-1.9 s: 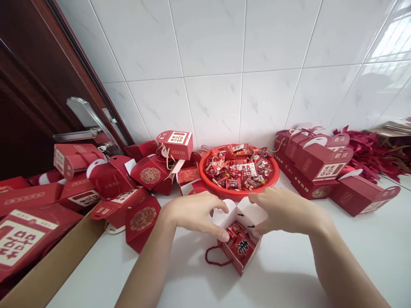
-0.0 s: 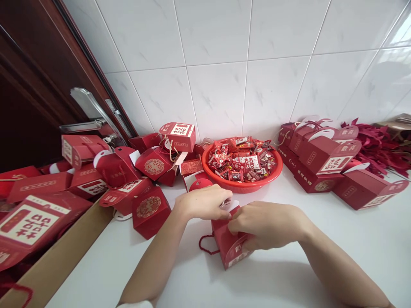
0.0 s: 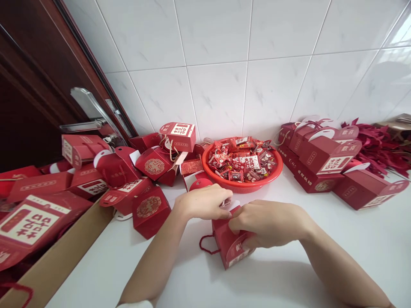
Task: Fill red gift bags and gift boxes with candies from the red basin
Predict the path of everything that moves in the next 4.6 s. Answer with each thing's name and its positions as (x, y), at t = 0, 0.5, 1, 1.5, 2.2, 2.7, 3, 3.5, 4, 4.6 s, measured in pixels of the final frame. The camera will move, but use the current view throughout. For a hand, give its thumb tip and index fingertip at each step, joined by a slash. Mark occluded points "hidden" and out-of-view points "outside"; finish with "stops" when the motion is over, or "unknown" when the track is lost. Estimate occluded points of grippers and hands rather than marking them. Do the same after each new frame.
red gift box with cord handles: (232, 240) (236, 241) (239, 241) (248, 238) (253, 237) (253, 234) (256, 236) (269, 225) (288, 218) (349, 203)
left hand: (229, 215)/(221, 211) (239, 236)/(229, 229) (234, 235)/(234, 226) (244, 223)/(244, 206) (247, 221)/(251, 220) (247, 224)/(249, 213) (251, 223)/(252, 203) (254, 224)/(260, 182) (262, 231)/(266, 204) (259, 228)/(264, 216)
right hand: (246, 245)/(250, 244) (247, 228)/(249, 217) (244, 231)/(234, 212) (253, 202)/(252, 198) (280, 207)/(271, 203) (270, 201)/(270, 201) (272, 204)/(266, 198) (256, 200)/(253, 186) (301, 172)/(300, 169) (351, 171)/(347, 166)

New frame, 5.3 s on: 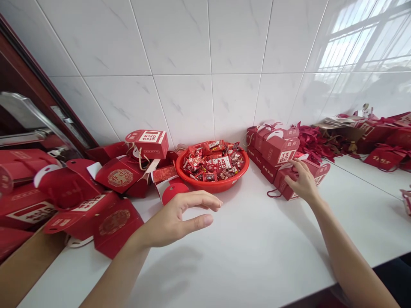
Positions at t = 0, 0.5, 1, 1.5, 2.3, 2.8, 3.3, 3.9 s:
red gift box with round gold emblem: (118, 228) (118, 228) (118, 228) (118, 228) (118, 228) (124, 233) (201, 228) (215, 214)
left hand: (215, 218)/(221, 209) (214, 221)/(221, 212) (204, 216)/(212, 205) (201, 217)/(209, 207) (143, 183)/(146, 174) (126, 238)/(128, 205) (191, 249)/(214, 211) (218, 215)/(222, 195)
right hand: (285, 174)/(284, 160) (280, 174)/(282, 160) (276, 177)/(273, 175) (277, 177)/(274, 174) (273, 175)/(270, 170) (254, 188)/(251, 186) (225, 201)/(210, 206) (227, 196)/(217, 196)

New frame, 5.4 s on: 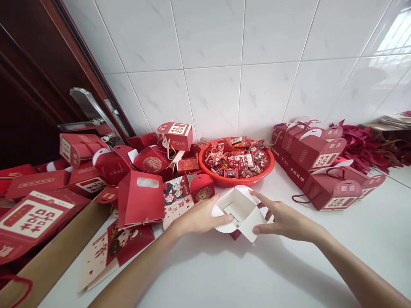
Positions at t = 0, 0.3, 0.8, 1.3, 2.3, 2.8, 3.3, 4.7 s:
handful of red wrapped candies: hidden hidden hidden hidden (235, 156) (253, 151) stops
left hand: (232, 220)/(232, 197) (230, 199)/(225, 188) (231, 173)/(231, 166) (225, 163)/(228, 154) (227, 159)/(230, 155) (231, 171)/(237, 163) (231, 171)/(239, 167) (227, 154)/(227, 148)
right hand: (253, 231)/(250, 193) (258, 187)/(253, 180) (238, 162)/(239, 162) (246, 160)/(239, 158) (234, 157)/(234, 152) (252, 147)/(254, 147) (254, 149)/(251, 146) (251, 150)/(251, 149)

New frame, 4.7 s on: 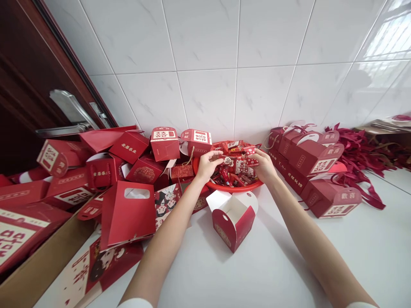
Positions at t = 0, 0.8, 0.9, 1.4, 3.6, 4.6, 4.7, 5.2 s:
handful of red wrapped candies: (251, 156) (240, 160) (240, 159) (242, 158) hidden (251, 160) stops
right hand: (248, 157)/(248, 155) (235, 164)/(237, 165) (236, 163)/(237, 163) (237, 158)/(237, 158) unknown

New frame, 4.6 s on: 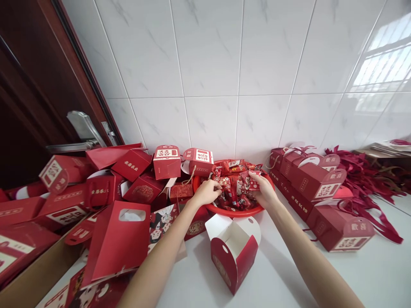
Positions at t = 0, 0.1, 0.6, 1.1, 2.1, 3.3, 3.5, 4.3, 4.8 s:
handful of red wrapped candies: (253, 182) (253, 182) (255, 180) (260, 180) (260, 179) (256, 179) (257, 179) (269, 177) (270, 176)
left hand: (220, 191)/(222, 194) (219, 186)/(222, 189) (227, 185)/(233, 185) (237, 198)/(237, 185) (223, 193)/(227, 190) (225, 180)/(228, 171) (238, 200)/(242, 198) (246, 191)/(255, 184) (255, 204)/(258, 202)
right hand: (246, 171)/(248, 174) (246, 172)/(247, 173) (249, 170)/(250, 172) (258, 170)/(258, 170) (257, 169)/(259, 171) (252, 171)/(254, 172) (256, 170)/(256, 171) (272, 169)/(274, 170) (271, 169)/(273, 170)

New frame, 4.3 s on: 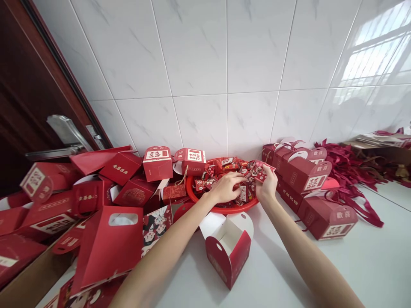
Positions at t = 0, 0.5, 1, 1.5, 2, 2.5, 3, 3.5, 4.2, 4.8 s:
handful of red wrapped candies: (259, 173) (260, 172) (254, 174) (248, 174) (260, 172) stops
left hand: (238, 188)/(247, 181) (247, 200)/(250, 198) (234, 167)/(225, 178) (234, 170)/(233, 180) (238, 182)/(246, 175) (236, 186)/(237, 181) (232, 171)/(227, 176) (229, 170)/(226, 167) (229, 176)/(227, 177) (234, 184)/(240, 182)
right hand: (262, 165)/(264, 166) (261, 165)/(263, 166) (250, 166)/(249, 166) (244, 167)/(244, 169) (260, 163)/(261, 166) (260, 163)/(261, 165) (260, 164)/(260, 165) (258, 165)/(260, 165) (258, 165)/(259, 166) (260, 165)/(262, 166)

